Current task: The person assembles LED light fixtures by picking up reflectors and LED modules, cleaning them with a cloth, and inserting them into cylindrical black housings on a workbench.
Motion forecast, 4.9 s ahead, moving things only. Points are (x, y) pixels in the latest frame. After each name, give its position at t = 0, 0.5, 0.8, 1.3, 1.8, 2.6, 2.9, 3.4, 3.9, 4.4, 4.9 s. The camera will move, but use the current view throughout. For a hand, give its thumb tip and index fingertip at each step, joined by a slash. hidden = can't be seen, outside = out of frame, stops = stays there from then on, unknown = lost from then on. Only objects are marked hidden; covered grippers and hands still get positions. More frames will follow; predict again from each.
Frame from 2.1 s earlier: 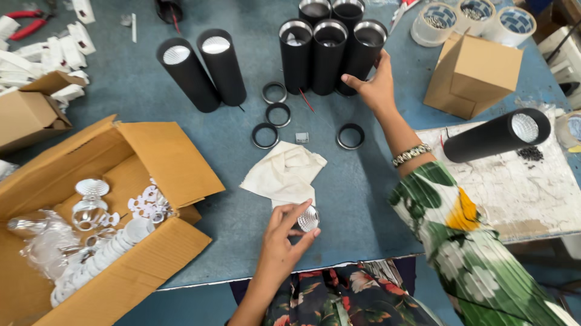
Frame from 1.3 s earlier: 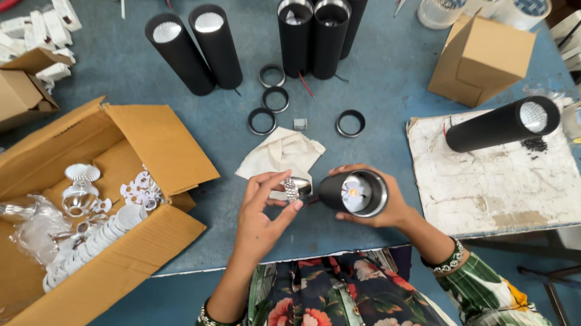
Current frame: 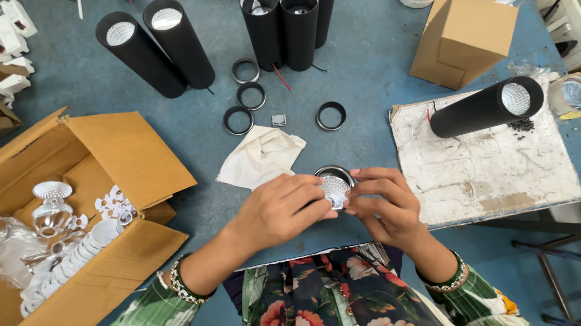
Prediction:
silver faceted reflector cup: (333, 191) (336, 189) (335, 188) (336, 195) (334, 192) (326, 188) (330, 191) (331, 189) (336, 194) (346, 194) (346, 208)
left hand: (334, 218)/(325, 204) (330, 219)/(324, 200) (329, 222)/(326, 193) (325, 220)/(326, 190) (321, 221)/(326, 195) (317, 212)/(309, 190) (319, 217)/(316, 198) (318, 198)/(318, 179) (338, 198)/(328, 180) (339, 215)/(335, 196) (351, 246)/(355, 176)
right hand: (350, 206)/(351, 202) (349, 208)/(354, 201) (341, 217)/(343, 202) (334, 222)/(339, 190) (335, 219)/(341, 204) (330, 214)/(339, 199) (331, 217)/(339, 202) (336, 213)/(343, 199) (346, 201)/(347, 193) (353, 203)/(360, 204) (358, 221)/(364, 219)

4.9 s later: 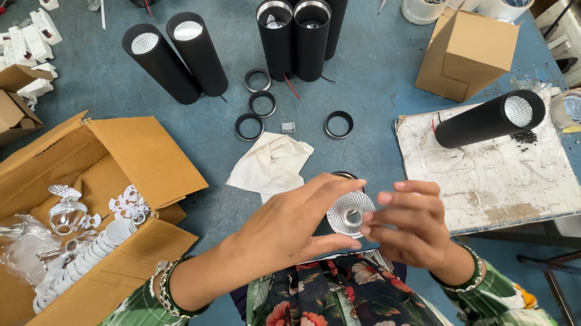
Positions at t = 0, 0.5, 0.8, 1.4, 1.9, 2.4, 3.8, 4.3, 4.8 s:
silver faceted reflector cup: (350, 214) (358, 209) (350, 209) (344, 212) (346, 213) (348, 204) (348, 187) (346, 185) (331, 192)
left hand: (356, 250)/(360, 182) (364, 244)/(364, 177) (329, 209)/(340, 185) (332, 212)/(340, 190) (330, 213)/(344, 201) (336, 213)/(342, 183) (338, 202)/(337, 168) (340, 204)/(329, 167) (329, 199)/(325, 178)
right hand: (362, 226)/(368, 224) (380, 214)/(353, 185) (374, 214)/(350, 182) (365, 214)/(345, 183) (365, 213)/(347, 192) (369, 201)/(347, 176) (364, 190)/(348, 160) (353, 189)/(346, 160) (352, 192)/(336, 171)

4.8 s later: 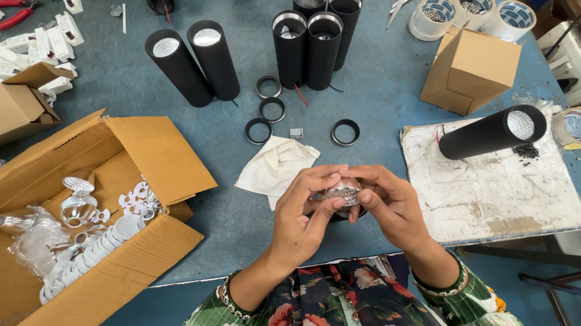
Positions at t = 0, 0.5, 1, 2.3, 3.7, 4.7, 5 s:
black cylindrical lamp housing: (344, 210) (344, 210) (344, 210) (344, 210) (344, 210) (354, 191) (353, 194)
silver faceted reflector cup: (342, 194) (344, 187) (354, 195) (349, 200) (348, 196) (351, 197) (352, 201)
left hand: (340, 199)/(337, 179) (345, 199)/(338, 166) (351, 221)/(349, 173) (337, 224)/(344, 198) (338, 230)/(336, 209) (335, 208)/(342, 186) (340, 217)/(342, 190)
right hand: (363, 195)/(347, 174) (363, 182)/(357, 165) (366, 200)/(374, 174) (351, 217)/(357, 207) (351, 219)/(355, 212) (352, 223)/(371, 198) (346, 229)/(370, 195)

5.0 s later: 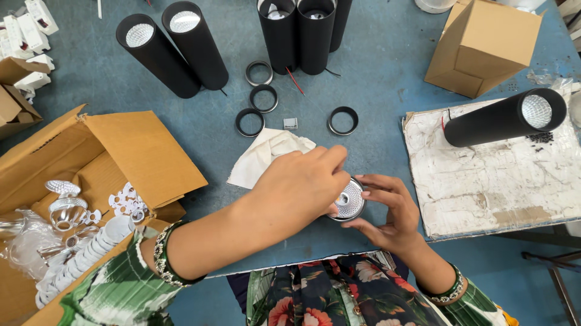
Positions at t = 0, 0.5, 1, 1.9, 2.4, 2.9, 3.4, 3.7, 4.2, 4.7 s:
black cylindrical lamp housing: (343, 198) (341, 199) (341, 198) (341, 194) (338, 195) (332, 191) (338, 197) (342, 195) (343, 194) (345, 200)
silver faceted reflector cup: (346, 198) (345, 197) (345, 197) (342, 197) (339, 197) (333, 189) (340, 197) (343, 195) (343, 194) hidden
left hand: (333, 215)/(335, 187) (334, 213)/(339, 191) (333, 215)/(337, 200) (323, 224)/(330, 205) (320, 220)/(325, 207) (327, 224)/(333, 192) (330, 208)/(323, 185) (340, 210)/(329, 185) (341, 202)/(334, 186) (337, 191)/(340, 170)
right hand: (342, 226)/(366, 191) (341, 221)/(358, 196) (343, 224)/(354, 192) (341, 222)/(358, 193) (339, 224)/(355, 193) (334, 217)/(344, 182) (339, 226)/(360, 206) (339, 219)/(359, 203) (337, 218)/(352, 192) (339, 212)/(349, 189)

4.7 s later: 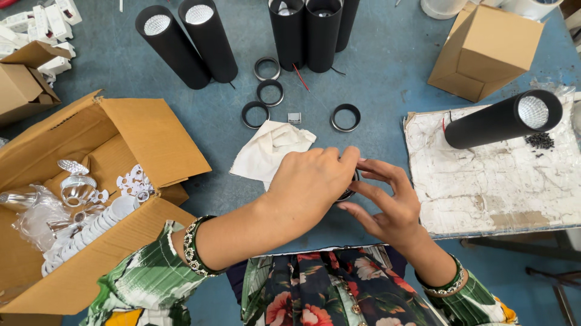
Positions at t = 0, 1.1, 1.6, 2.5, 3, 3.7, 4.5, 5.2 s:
black cylindrical lamp housing: (345, 187) (317, 176) stops
silver faceted reflector cup: hidden (328, 167) (344, 178) (338, 195) (336, 195) (337, 207) (339, 209) (344, 204)
clear round lens disc: hidden hidden (353, 170) (340, 195) (338, 195) (355, 213) (341, 210) hidden
left hand: (338, 183)/(342, 162) (325, 151)/(321, 141) (335, 170)/(339, 156) (318, 204)/(337, 171) (318, 207)/(331, 172) (319, 218)/(332, 183) (328, 227)/(338, 187) (333, 216)/(339, 177)
right hand: (339, 204)/(349, 182) (336, 208)/(338, 157) (357, 171)/(351, 161) (344, 221)/(340, 193) (340, 219)/(345, 197) (348, 231)/(357, 234) (341, 235)/(338, 228) (356, 210)/(340, 177)

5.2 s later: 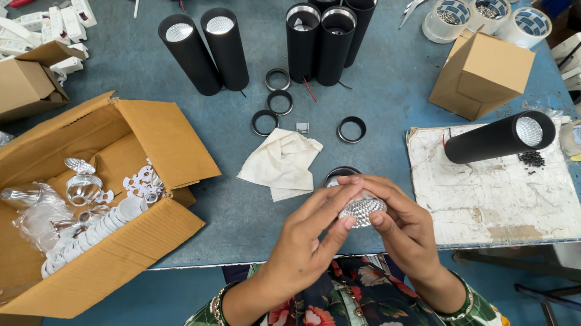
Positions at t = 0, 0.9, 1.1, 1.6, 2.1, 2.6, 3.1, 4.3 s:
silver faceted reflector cup: (362, 209) (337, 199) (341, 200) (362, 187) (346, 191) (357, 193) (346, 193) (361, 176)
left hand: (352, 221)/(359, 183) (342, 212)/(341, 169) (338, 209)/(339, 169) (358, 202)/(353, 165) (336, 184)/(341, 168) (355, 204)/(350, 184) (344, 197)/(338, 187) (354, 188)/(346, 158)
right hand: (373, 216)/(357, 184) (352, 210)/(341, 171) (351, 212)/(342, 167) (370, 195)/(360, 164) (352, 199)/(353, 171) (375, 192)/(367, 185) (354, 196)/(348, 184) (365, 190)/(362, 149)

